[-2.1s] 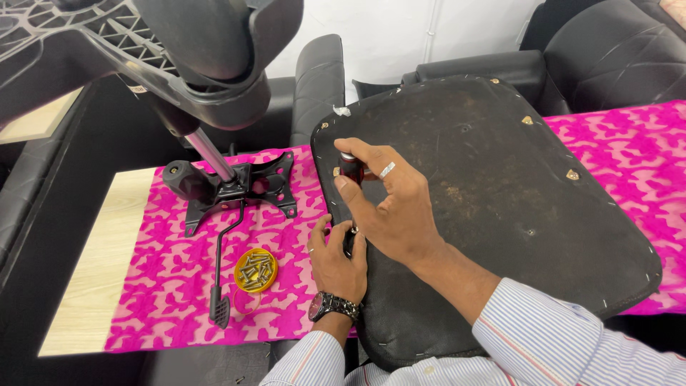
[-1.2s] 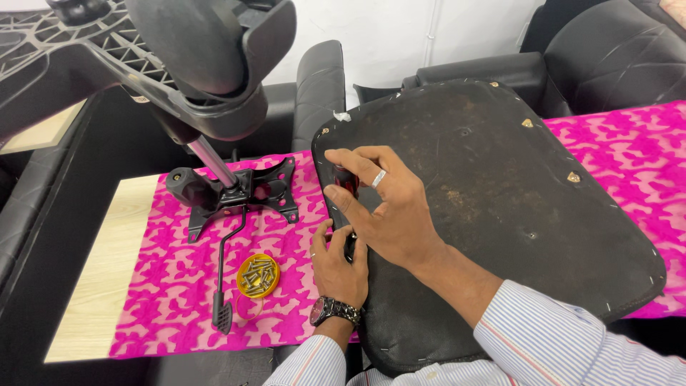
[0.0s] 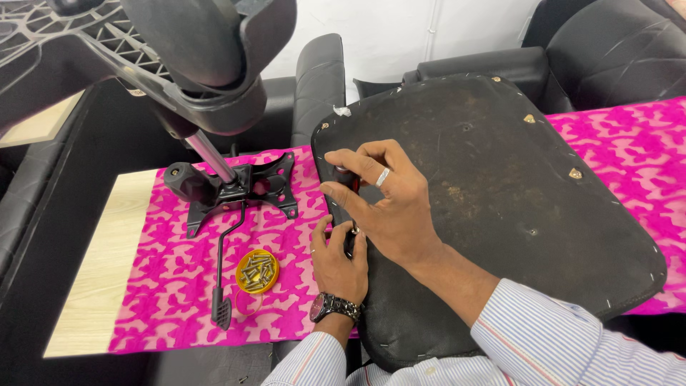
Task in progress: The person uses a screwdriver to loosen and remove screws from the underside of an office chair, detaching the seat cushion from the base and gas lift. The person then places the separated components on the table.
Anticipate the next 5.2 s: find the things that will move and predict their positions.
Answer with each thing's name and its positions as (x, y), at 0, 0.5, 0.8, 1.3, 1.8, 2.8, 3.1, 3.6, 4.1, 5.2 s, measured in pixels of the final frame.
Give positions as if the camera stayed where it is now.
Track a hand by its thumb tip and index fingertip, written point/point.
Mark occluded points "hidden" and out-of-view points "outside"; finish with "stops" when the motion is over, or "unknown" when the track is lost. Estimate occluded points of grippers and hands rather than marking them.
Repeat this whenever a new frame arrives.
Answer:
red and black screwdriver: (347, 180) (344, 180) (342, 173) (349, 173) (348, 174) (350, 181) (347, 180) (346, 188) (339, 178) (413, 162)
right hand: (329, 189)/(332, 154) (327, 184)/(331, 150) (336, 177)/(329, 143) (340, 177)/(336, 139) (340, 179)/(333, 142) (340, 182)/(340, 134) (340, 185)/(338, 136) (336, 182)/(330, 146) (327, 186)/(320, 149) (425, 126)/(428, 94)

